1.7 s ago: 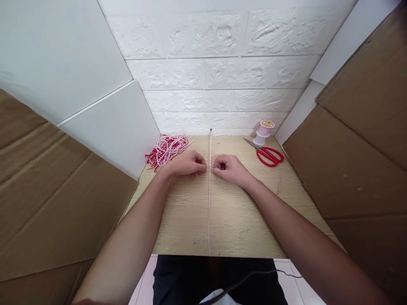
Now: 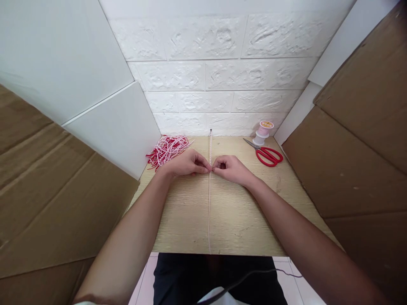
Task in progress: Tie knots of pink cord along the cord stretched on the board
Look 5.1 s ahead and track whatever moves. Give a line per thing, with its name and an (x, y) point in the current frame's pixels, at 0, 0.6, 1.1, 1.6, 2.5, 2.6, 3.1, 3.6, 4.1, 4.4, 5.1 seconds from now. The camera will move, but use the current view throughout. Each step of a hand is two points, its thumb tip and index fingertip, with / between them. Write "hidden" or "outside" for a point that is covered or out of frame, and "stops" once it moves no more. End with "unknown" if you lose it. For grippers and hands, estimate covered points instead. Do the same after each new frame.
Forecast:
left hand: (209, 172)/(212, 171) (206, 171)/(212, 164) (206, 170)/(212, 165) (206, 171)/(212, 166) (208, 170)/(213, 166) (209, 171)/(213, 166) (209, 171)/(213, 166) (210, 171)/(213, 166) (208, 171)/(213, 167) (206, 178)/(208, 167) (215, 180)/(209, 177)

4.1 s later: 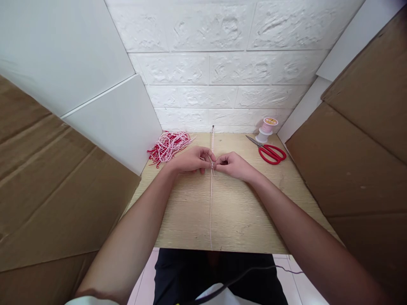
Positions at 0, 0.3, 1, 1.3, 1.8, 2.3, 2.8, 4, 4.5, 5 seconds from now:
left hand: (210, 168)/(215, 163) (208, 174)/(210, 163) (217, 176)/(211, 174) (211, 175)/(210, 173) (211, 170)/(210, 170) (211, 165)/(209, 164) (210, 165)/(209, 164) (210, 169)/(213, 155) (210, 168)/(212, 155) (212, 168)/(213, 166)

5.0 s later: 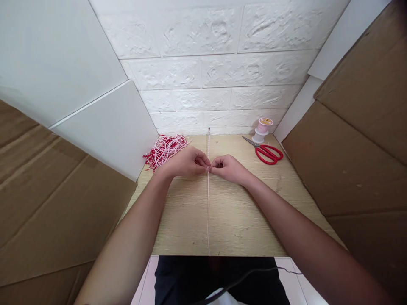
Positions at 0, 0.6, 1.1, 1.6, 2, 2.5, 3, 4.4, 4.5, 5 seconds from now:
left hand: (208, 171)/(210, 169) (206, 174)/(210, 163) (206, 173)/(209, 160) (208, 172)/(211, 168) (206, 171)/(210, 169) (208, 172)/(210, 170) (207, 170)/(206, 170) (204, 171)/(201, 174) stops

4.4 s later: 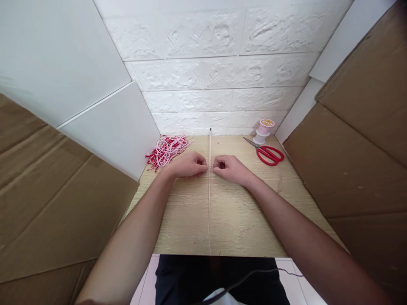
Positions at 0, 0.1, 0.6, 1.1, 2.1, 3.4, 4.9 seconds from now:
left hand: (205, 171)/(203, 175) (205, 172)/(202, 174) (206, 170)/(203, 173) (207, 169)/(208, 166) (210, 174)/(210, 172) stops

